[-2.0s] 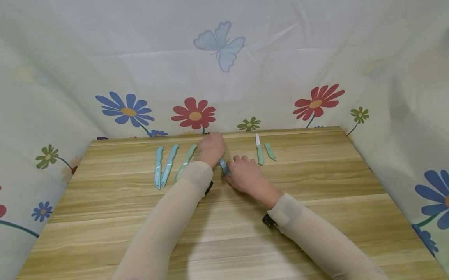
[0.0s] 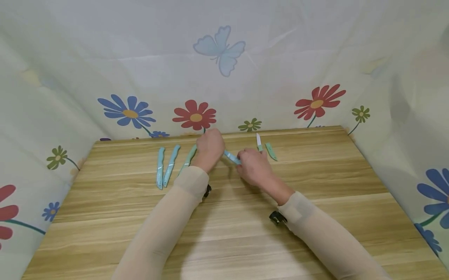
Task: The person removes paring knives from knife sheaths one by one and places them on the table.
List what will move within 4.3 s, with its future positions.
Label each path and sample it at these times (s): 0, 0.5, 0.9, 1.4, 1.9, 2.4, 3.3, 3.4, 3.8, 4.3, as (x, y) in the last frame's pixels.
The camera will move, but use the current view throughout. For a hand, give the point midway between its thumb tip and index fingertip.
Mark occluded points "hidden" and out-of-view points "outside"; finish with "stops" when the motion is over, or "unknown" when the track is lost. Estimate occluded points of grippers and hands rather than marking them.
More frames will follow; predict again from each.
blue knife sheath: (237, 161) (239, 160) (241, 160) (243, 160) (244, 159) (245, 156) stops
left hand: (213, 142) (215, 143) (216, 145) (216, 138) (214, 137) (215, 139) (214, 147) (213, 148) (212, 152) (211, 153)
right hand: (234, 163) (235, 161) (236, 160) (237, 160) (239, 160) (241, 158) (243, 155) stops

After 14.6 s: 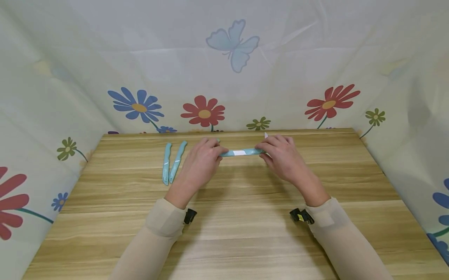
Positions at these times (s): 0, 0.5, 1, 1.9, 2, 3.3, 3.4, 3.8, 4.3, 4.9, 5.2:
blue-handled paring knife: (232, 153) (232, 153) (231, 152) (230, 153) (230, 153) (229, 152) (229, 152) (228, 151) (226, 150) stops
right hand: (252, 153) (252, 152) (253, 152) (254, 153) (254, 153) (256, 152) (256, 152) (256, 152) (258, 150) stops

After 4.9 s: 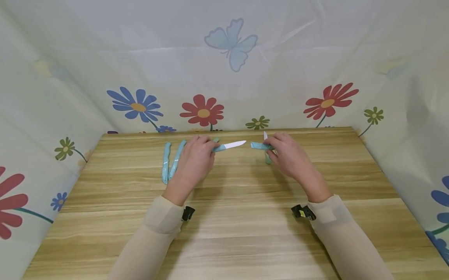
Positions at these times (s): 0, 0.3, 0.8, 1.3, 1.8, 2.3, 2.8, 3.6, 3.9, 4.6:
blue-handled paring knife: (224, 146) (225, 146) (229, 143) (234, 141) (241, 139) (244, 139) stops
left hand: (213, 148) (213, 149) (216, 147) (222, 147) (231, 148) (234, 150) (239, 149) stops

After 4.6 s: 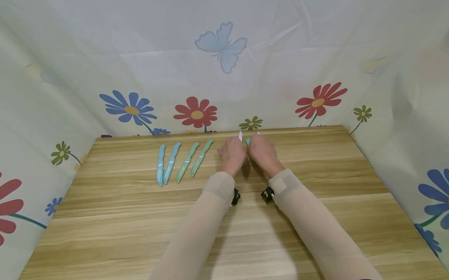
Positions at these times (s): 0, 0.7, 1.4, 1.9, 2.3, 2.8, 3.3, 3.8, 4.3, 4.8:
left hand: (235, 149) (235, 148) (236, 148) (236, 149) (236, 149) (233, 145) (227, 145) (220, 144) (209, 143) (206, 139)
right hand: (247, 147) (247, 148) (248, 149) (248, 149) (245, 149) (244, 148) (243, 148) (239, 151) (232, 159) (228, 164)

